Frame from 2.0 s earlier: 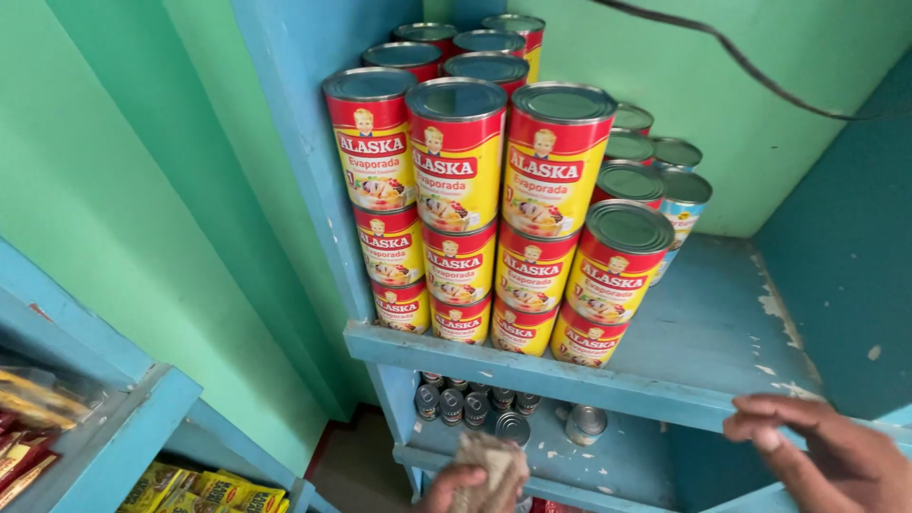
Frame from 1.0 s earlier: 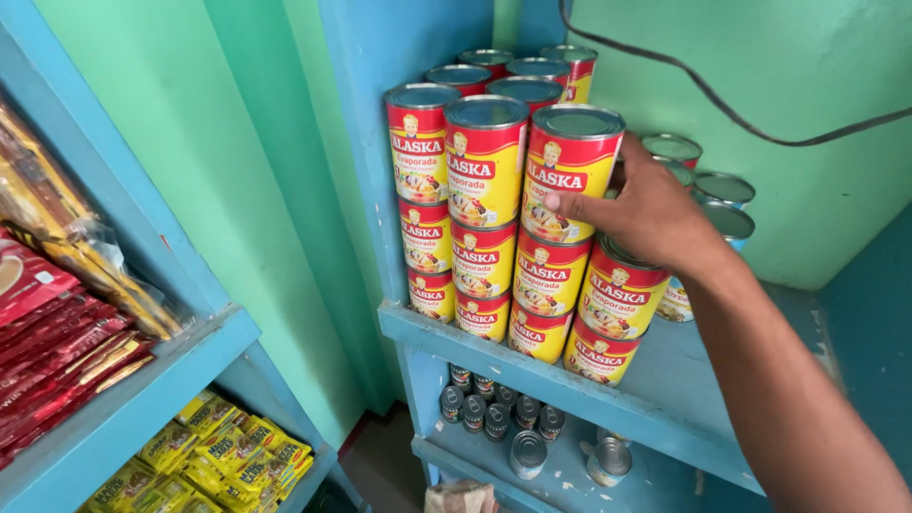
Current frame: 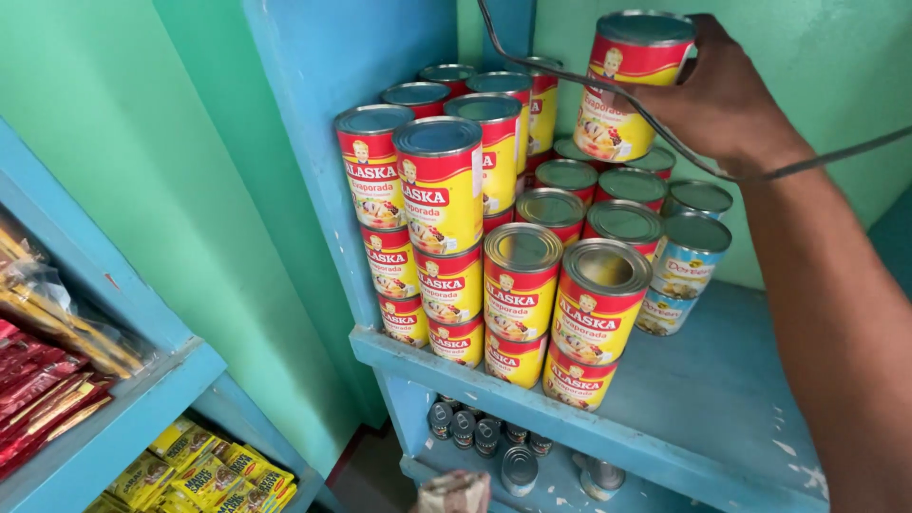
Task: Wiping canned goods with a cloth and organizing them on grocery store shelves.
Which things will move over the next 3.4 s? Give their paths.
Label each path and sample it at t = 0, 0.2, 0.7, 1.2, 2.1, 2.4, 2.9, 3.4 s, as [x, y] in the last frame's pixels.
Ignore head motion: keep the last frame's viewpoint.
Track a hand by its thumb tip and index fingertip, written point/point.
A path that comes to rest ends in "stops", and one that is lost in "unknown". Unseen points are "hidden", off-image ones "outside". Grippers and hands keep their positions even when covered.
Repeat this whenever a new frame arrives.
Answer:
red and yellow Alaska milk can: [630, 87] [607, 92] [591, 99] [578, 108] [580, 101] [582, 100] [592, 93] [592, 93]
beige striped cloth: [456, 494] [445, 471] [500, 407] [515, 394] [517, 392] [519, 393] stops
left hand: [486, 485]/[485, 476] [461, 444]/[461, 458] [522, 388]/[486, 387] [517, 383]/[500, 376] [513, 388]/[500, 379] [513, 387]/[503, 377] [522, 393]/[511, 379] [538, 397]/[512, 368]
right hand: [621, 99]/[657, 43] [592, 104]/[619, 56] [576, 112]/[586, 72] [584, 122]/[601, 63] [587, 115]/[596, 66] [588, 110]/[608, 63] [469, 139]/[482, 80] [471, 124]/[477, 87]

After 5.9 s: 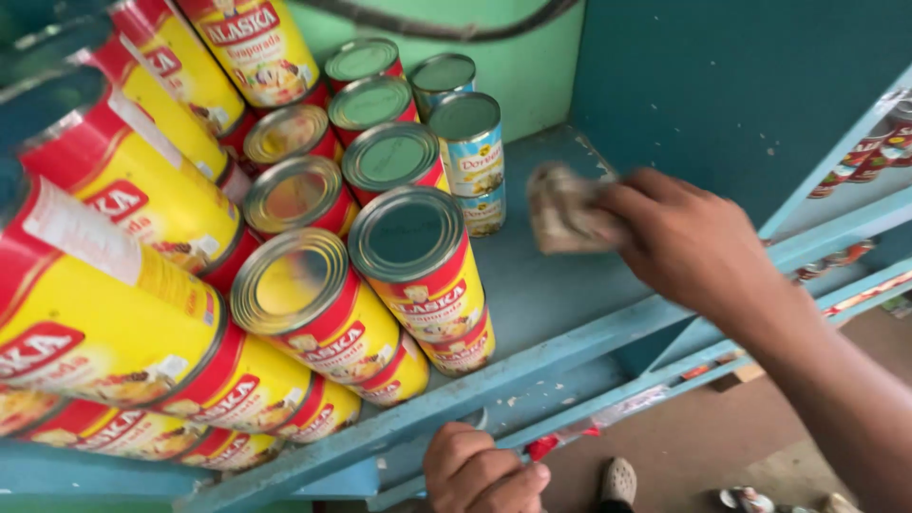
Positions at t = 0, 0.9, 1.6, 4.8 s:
beige striped cloth: [570, 209] [508, 158] [596, 232] outside
left hand: [542, 468]/[543, 469] [553, 416]/[550, 424] [566, 415]/[566, 394] outside
right hand: [626, 238]/[609, 215] [519, 149]/[517, 134] [617, 244]/[605, 233] unknown

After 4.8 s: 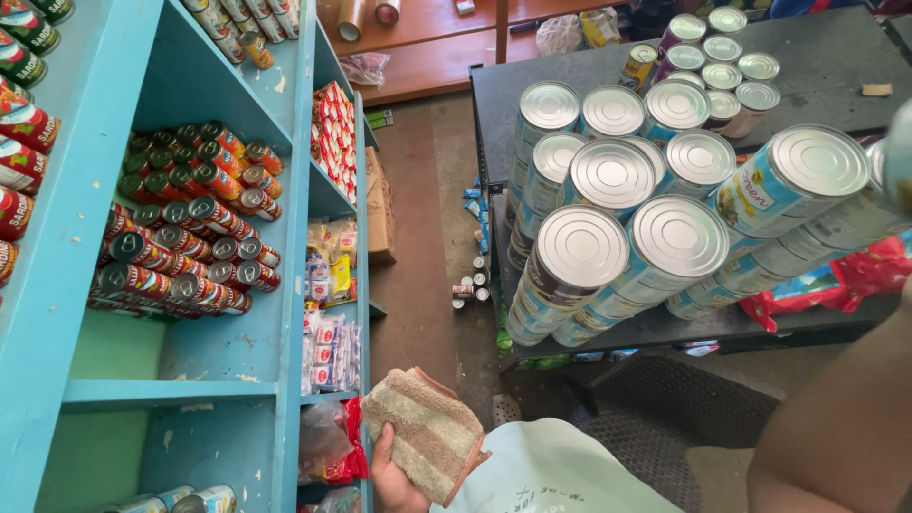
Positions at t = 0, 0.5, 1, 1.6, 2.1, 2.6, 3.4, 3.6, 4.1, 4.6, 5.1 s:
beige striped cloth: [423, 430] [425, 428] [435, 477] [429, 473] [448, 487] [467, 473] [458, 456] [454, 456] [457, 456] [475, 479] [493, 499]
light blue Doreen milk can: hidden [617, 447] [471, 473] [466, 477] [481, 473] [481, 454] [477, 451] [481, 456] [489, 460] [503, 496] [491, 477]
left hand: [394, 430]/[409, 403] [401, 433]/[410, 403] [441, 496]/[444, 470] [435, 490]/[425, 475] outside/[448, 476] [464, 495]/[465, 464] [452, 474]/[451, 444] [448, 472]/[446, 439] [455, 475]/[455, 448] [468, 499]/[476, 473] outside/[487, 485]

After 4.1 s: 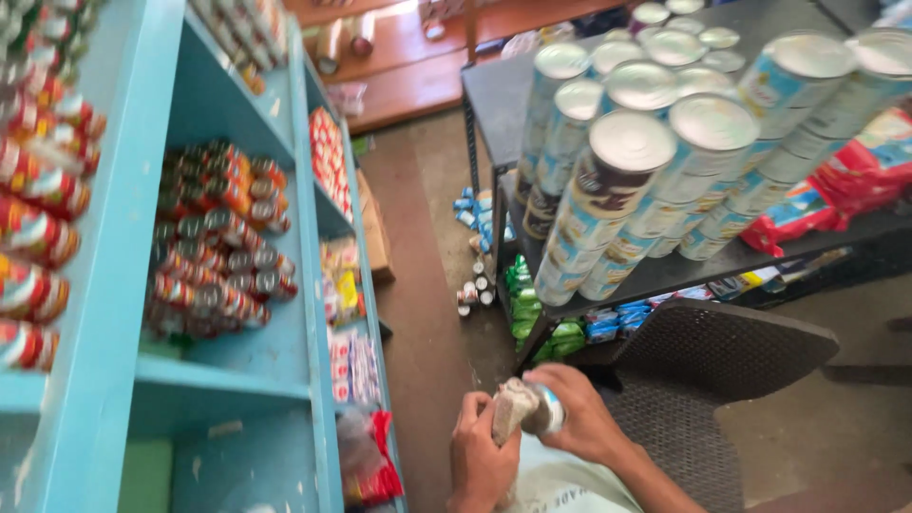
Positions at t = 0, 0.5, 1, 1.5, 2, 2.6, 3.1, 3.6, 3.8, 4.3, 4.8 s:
beige striped cloth: [512, 409] [533, 428] [557, 438] [538, 444] [478, 397] [457, 438] [422, 446] [452, 408] [461, 422] [487, 418] [520, 420]
light blue Doreen milk can: [543, 409] [565, 436] [549, 421] [532, 407] [502, 437] [481, 455] [450, 455] [493, 416] [502, 394] [531, 399] [555, 385]
left hand: [514, 427]/[508, 402] [530, 449]/[533, 422] [551, 459]/[549, 425] [540, 473]/[533, 437] [449, 424]/[498, 413] [449, 457]/[479, 438] [421, 459]/[437, 445] [474, 427]/[449, 395] [472, 436]/[461, 414] [494, 435]/[489, 409] [524, 442]/[517, 415]
right hand: [539, 435]/[527, 379] [561, 459]/[551, 404] [552, 458]/[536, 399] [525, 429]/[522, 379] [516, 477]/[502, 401] [544, 438]/[530, 399] [572, 401]/[569, 390] [492, 381]/[485, 378] [514, 369]/[505, 361] [543, 382]/[529, 363] [571, 371]/[560, 349]

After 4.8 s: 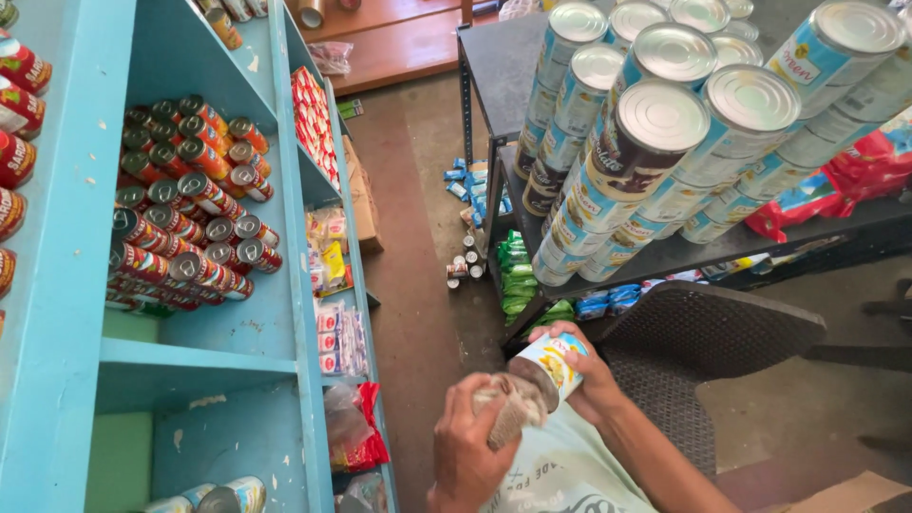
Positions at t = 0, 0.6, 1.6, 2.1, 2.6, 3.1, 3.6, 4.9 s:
beige striped cloth: [512, 406] [464, 373] [477, 366] [477, 362] [461, 352] [449, 356] [439, 332] [461, 345]
light blue Doreen milk can: [549, 370] [551, 351] [512, 401] [510, 359] [491, 377] [477, 342] [485, 361] [502, 368]
left hand: [514, 428]/[509, 401] [474, 396]/[455, 352] [487, 370]/[521, 366] [489, 378]/[494, 357] [435, 354]/[474, 334] [448, 372]/[447, 349] [433, 360]/[461, 332] [460, 378]/[462, 349]
right hand: [566, 358]/[555, 334] [573, 330]/[549, 295] [512, 396]/[499, 362] [506, 340]/[508, 318] [480, 373]/[479, 339] [462, 347]/[470, 310] [484, 345]/[471, 318] [511, 339]/[488, 334]

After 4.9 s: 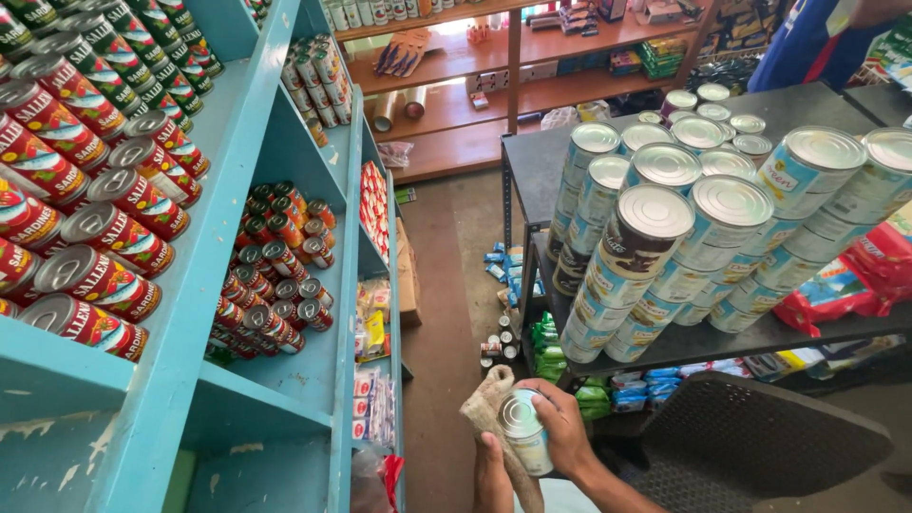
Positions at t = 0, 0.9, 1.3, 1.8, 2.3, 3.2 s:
beige striped cloth: [489, 406] [455, 413] [470, 411] [482, 437] [505, 425] [486, 405]
light blue Doreen milk can: [527, 432] [480, 421] [512, 433] [520, 450] [536, 430] [506, 441]
left hand: [485, 438]/[489, 410] [454, 432]/[486, 413] [462, 440]/[502, 418] [503, 457]/[475, 415] [530, 454]/[492, 417] [474, 433]/[497, 422]
right hand: [537, 401]/[515, 395] [471, 447]/[481, 388] [506, 417]/[497, 397] [535, 404]/[524, 410] [548, 398]/[534, 411] [510, 454]/[514, 405]

